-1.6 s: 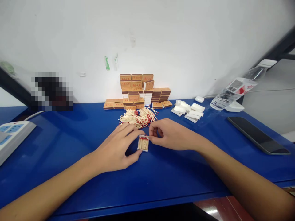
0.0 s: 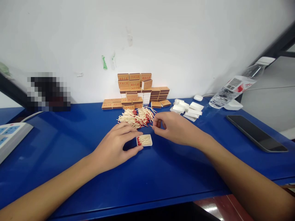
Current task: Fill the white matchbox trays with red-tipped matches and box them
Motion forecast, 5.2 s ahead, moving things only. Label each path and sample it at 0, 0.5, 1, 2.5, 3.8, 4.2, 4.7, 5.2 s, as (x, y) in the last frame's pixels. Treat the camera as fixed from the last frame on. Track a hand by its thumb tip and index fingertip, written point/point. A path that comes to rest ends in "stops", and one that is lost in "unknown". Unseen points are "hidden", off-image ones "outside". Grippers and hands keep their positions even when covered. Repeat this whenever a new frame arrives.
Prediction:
white matchbox tray with matches: (144, 141) (143, 141) (144, 143) (143, 141) (142, 143) (144, 147) stops
red-tipped match: (152, 126) (143, 139) (156, 129) (147, 135) (142, 140) hidden hidden hidden
left hand: (142, 147)/(146, 137) (141, 148)/(143, 133) (143, 152)/(139, 141) (138, 146)/(137, 134) (140, 149)/(138, 141) (142, 154)/(139, 145) (142, 155)/(136, 144) (144, 159)/(135, 147)
right hand: (156, 128)/(156, 130) (147, 135)/(149, 139) (159, 129)/(160, 131) (151, 134)/(152, 138) (145, 137)/(146, 140) (142, 127)/(141, 125) (156, 112)/(161, 116) (153, 119)/(156, 122)

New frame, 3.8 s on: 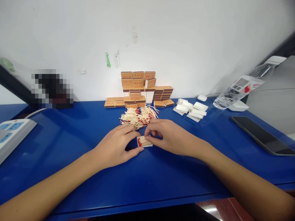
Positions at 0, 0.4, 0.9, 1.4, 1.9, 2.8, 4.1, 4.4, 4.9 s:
white matchbox tray with matches: (145, 142) (147, 146) (147, 145) (147, 146) (150, 150) (150, 149) stops
red-tipped match: hidden hidden (157, 110) (155, 114) (162, 113) (159, 143) (143, 148) (142, 148) hidden
left hand: (143, 148)/(141, 141) (144, 153)/(141, 144) (145, 154)/(138, 143) (147, 158)/(138, 146) (147, 159)/(143, 152) (149, 155)/(148, 145) (148, 157)/(142, 148) stops
right hand: (149, 137)/(149, 140) (145, 126)/(144, 124) (159, 111)/(164, 116) (156, 118)/(159, 121) (162, 114)/(165, 119) (160, 145)/(165, 149) (148, 155)/(152, 156) stops

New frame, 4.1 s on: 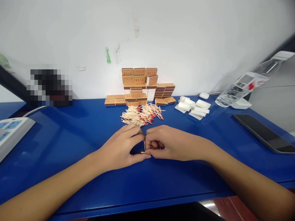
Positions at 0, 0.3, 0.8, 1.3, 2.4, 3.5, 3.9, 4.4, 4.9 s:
red-tipped match: hidden hidden hidden (161, 114) (164, 115) (162, 118) (162, 118) (162, 118) (151, 143)
right hand: (150, 153)/(154, 154) (148, 154)/(154, 154) (148, 154)/(152, 154) (160, 112)/(163, 117) (168, 116)/(168, 118) (166, 121)/(168, 123) (168, 121)/(168, 123) (166, 122)/(168, 123) (154, 147)/(156, 146)

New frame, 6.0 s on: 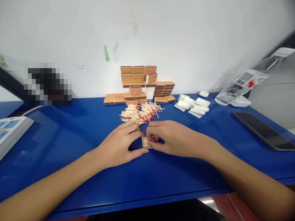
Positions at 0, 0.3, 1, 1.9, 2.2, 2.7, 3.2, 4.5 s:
right hand: (153, 143)/(155, 144) (153, 143)/(156, 145) (153, 144)/(155, 145) (154, 143)/(156, 146) (154, 143)/(157, 146) (153, 145)/(154, 146) (150, 140)/(152, 143) (154, 133)/(155, 137)

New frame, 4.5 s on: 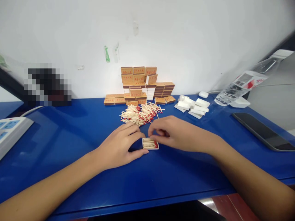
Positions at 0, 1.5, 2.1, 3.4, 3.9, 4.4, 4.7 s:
red-tipped match: (162, 110) (162, 110) (162, 109) (160, 115) (159, 140) (158, 137) (155, 131)
left hand: (148, 150)/(146, 141) (147, 149)/(146, 140) (147, 149)/(146, 139) (149, 151)/(147, 147) (152, 150)/(149, 139) (153, 160)/(145, 146) (155, 162)/(147, 155)
right hand: (155, 134)/(156, 138) (168, 106)/(169, 109) (165, 108)/(169, 110) (162, 115)/(165, 119) (160, 145)/(166, 145) (162, 138)/(166, 139) (157, 134)/(162, 137)

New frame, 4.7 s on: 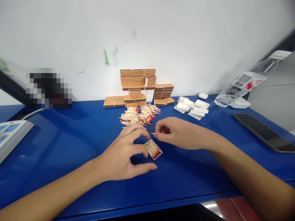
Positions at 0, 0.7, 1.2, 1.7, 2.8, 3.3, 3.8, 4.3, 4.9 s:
white matchbox tray with matches: (153, 149) (153, 148) (150, 146) (150, 145) (147, 140) (147, 138) (148, 142) stops
red-tipped match: (153, 134) (151, 146) (149, 144) hidden hidden hidden hidden hidden hidden
left hand: (154, 165)/(146, 158) (149, 155)/(151, 135) (147, 153)/(150, 130) (144, 151)/(150, 130) (152, 157)/(142, 138) (148, 151)/(142, 138) (145, 149)/(143, 140) stops
right hand: (156, 137)/(161, 139) (153, 149)/(156, 148) (152, 142)/(154, 144) (153, 141)/(158, 141) (150, 146)/(158, 159) (160, 140)/(144, 128) (152, 111)/(154, 114) (149, 107)/(142, 112) (153, 111)/(144, 115)

